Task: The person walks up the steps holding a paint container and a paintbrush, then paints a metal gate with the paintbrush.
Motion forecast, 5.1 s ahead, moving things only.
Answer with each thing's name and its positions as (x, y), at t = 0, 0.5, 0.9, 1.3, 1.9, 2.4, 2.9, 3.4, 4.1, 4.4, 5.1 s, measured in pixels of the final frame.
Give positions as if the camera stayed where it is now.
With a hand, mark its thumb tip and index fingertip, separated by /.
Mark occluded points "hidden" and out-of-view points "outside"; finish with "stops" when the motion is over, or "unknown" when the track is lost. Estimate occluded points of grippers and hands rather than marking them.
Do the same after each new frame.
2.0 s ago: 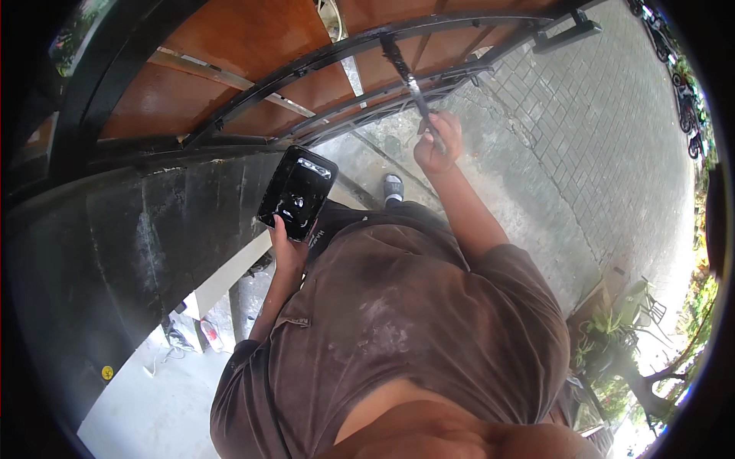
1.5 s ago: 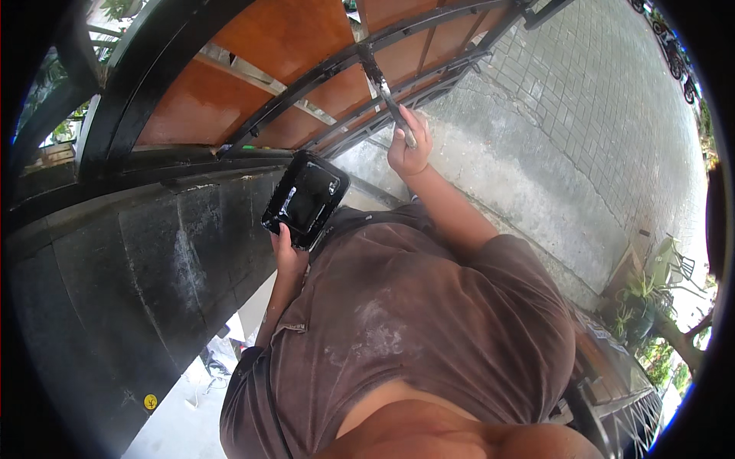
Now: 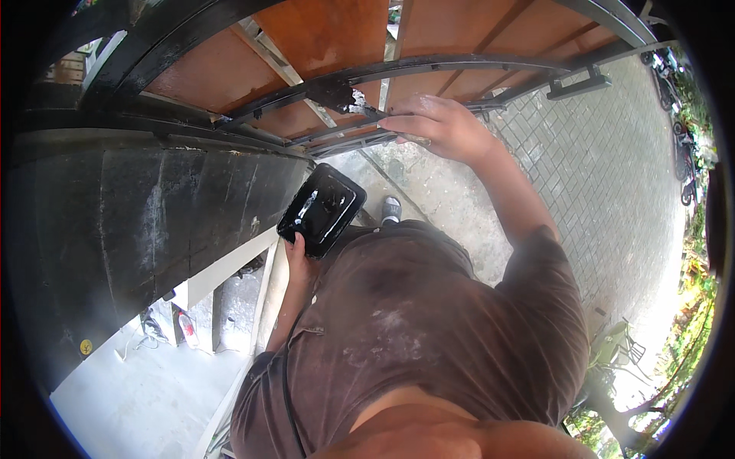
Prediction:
black plastic paint container: (322, 210) (317, 211) (321, 208) (327, 206) (330, 204) (331, 204) (337, 202) (342, 200) (349, 193) (353, 190) (361, 171)
paintbrush: (370, 111) (377, 103) (396, 100) (438, 99) (494, 101) (442, 97) (484, 92) (515, 98) (531, 106) (519, 101) (553, 100)
left hand: (297, 231)/(297, 212) (291, 233)/(293, 213) (297, 227)/(297, 211) (303, 223)/(300, 205) (301, 222)/(306, 203) (303, 223)/(306, 204) (307, 219)/(312, 201) (312, 217)/(317, 201) (324, 210)/(324, 193) (320, 203)/(328, 187) (325, 179)/(332, 164)
right hand: (406, 133)/(383, 122) (413, 128)/(392, 114) (437, 131)/(417, 115) (459, 131)/(451, 109) (504, 129)/(504, 107) (469, 127)/(457, 108) (499, 123)/(496, 103) (522, 127)/(525, 109) (534, 133)/(540, 117) (524, 131)/(526, 115) (552, 129)/(557, 112)

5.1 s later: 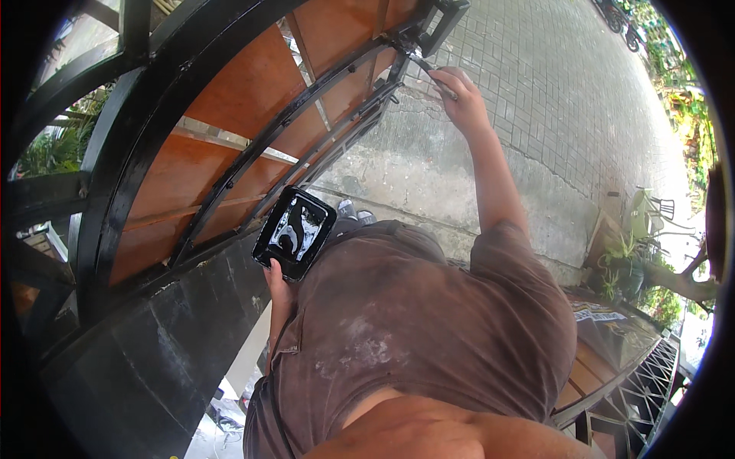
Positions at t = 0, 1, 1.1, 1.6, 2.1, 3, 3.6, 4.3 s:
black plastic paint container: (295, 232) (314, 198) (314, 195) (324, 192) (335, 189) (375, 152) (395, 176) (364, 182)
paintbrush: (421, 63) (432, 54) (428, 55) (395, 81) (410, 88) (439, 64) (431, 53) (422, 70)
left hand: (270, 257)/(272, 238) (280, 213)/(283, 197) (280, 210)/(283, 194) unknown
right hand: (438, 90)/(432, 73) (449, 81)/(435, 60) (437, 79)/(430, 63) (405, 109)/(401, 90) (422, 110)/(421, 95) (449, 85)/(448, 69) (434, 68)/(436, 56) (421, 82)/(425, 69)

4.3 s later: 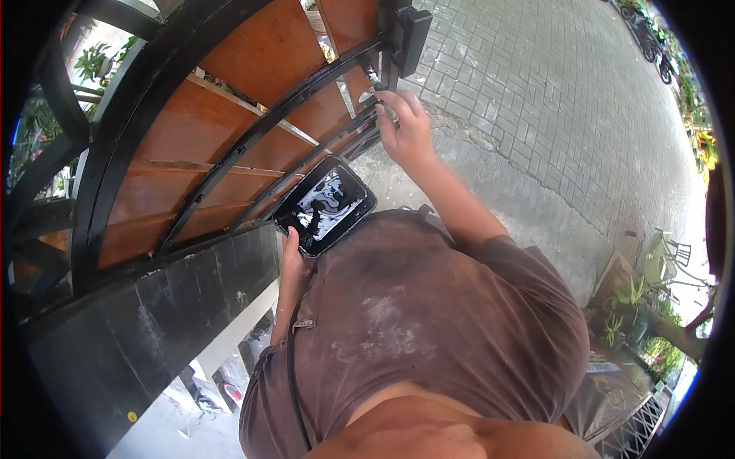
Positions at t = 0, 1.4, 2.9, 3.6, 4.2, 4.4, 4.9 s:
black plastic paint container: (325, 207) (293, 215) (230, 245) (227, 264) stops
paintbrush: (378, 95) (337, 136) (280, 183) (241, 212) (216, 235) (210, 228) (206, 232)
left hand: (284, 224)/(301, 206) (252, 233)/(270, 216) (200, 260)/(215, 241) (199, 282)/(215, 264) (203, 288)/(211, 269) stops
right hand: (377, 108)/(379, 94) (359, 157)/(354, 147) (297, 204)/(292, 197) (255, 232)/(246, 220) (240, 254)/(220, 249) (236, 250)/(213, 245) (229, 254)/(210, 248)

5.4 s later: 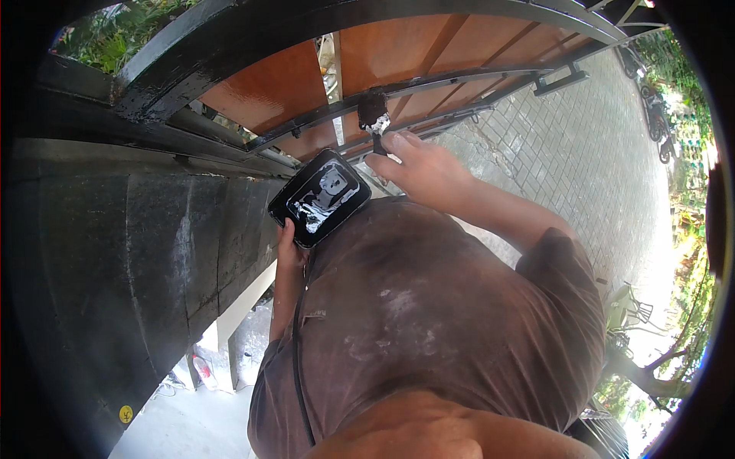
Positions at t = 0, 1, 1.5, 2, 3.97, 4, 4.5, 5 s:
black plastic paint container: (320, 197) (311, 209) (308, 218) (303, 223) (316, 211) (316, 211) (320, 210) (325, 206)
paintbrush: (378, 138) (333, 147) (310, 155) (293, 177) (393, 136) (395, 136) (425, 122) (451, 110)
left hand: (281, 217)/(296, 198) (273, 231)/(289, 213) (278, 238)/(288, 222) (277, 242)/(285, 226) (286, 231)/(294, 215) (286, 231)/(294, 215) (281, 228)/(297, 213) (293, 223)/(300, 209)
right hand: (397, 172)/(373, 160) (352, 188)/(332, 177) (329, 193)/(310, 185) (331, 205)/(304, 201) (419, 166)/(398, 152) (422, 165)/(400, 150) (446, 153)/(433, 138) (471, 143)/(458, 123)

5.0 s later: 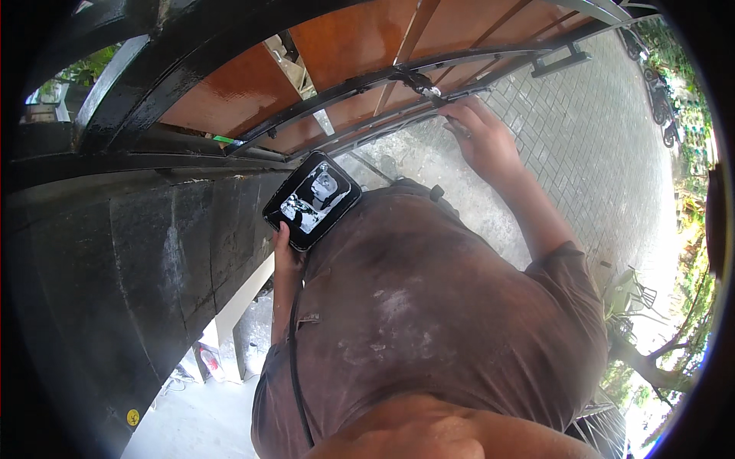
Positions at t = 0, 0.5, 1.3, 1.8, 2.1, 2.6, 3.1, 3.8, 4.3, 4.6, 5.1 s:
black plastic paint container: (312, 201) (318, 197) (325, 195) (329, 193) (330, 192) (332, 191) stops
paintbrush: (435, 98) (453, 92) (473, 85) (482, 82) (486, 82) (496, 77) (487, 90) (477, 93) (472, 95) (466, 93) (470, 86)
right hand: (458, 133)/(443, 112) (465, 118)/(461, 102) (481, 104)/(480, 92) (491, 100)/(489, 88) (496, 100)/(492, 87) (507, 93)/(504, 80) (500, 119)/(491, 102) (485, 126)/(480, 108) (473, 124)/(476, 110) (475, 126)/(468, 106) (482, 115)/(473, 92)

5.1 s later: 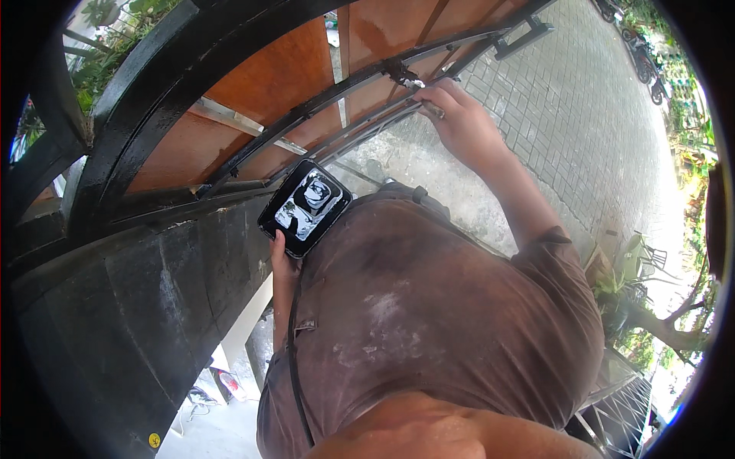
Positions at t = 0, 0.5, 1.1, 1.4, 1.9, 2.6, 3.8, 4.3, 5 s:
black plastic paint container: (305, 208) (307, 207) (312, 207) (313, 206) (316, 205) hidden (319, 204) stops
paintbrush: (417, 88) (425, 64) (436, 59) (443, 57) (457, 54) (475, 49) (492, 41) (503, 37) (512, 31)
right hand: (435, 115)/(420, 94) (439, 78)/(434, 63) (453, 66)/(446, 55) (459, 64)/(453, 54) (472, 59)/(468, 48) (487, 49)/(482, 42) (502, 32)/(500, 27) (510, 25)/(509, 20) (521, 37)/(522, 35)

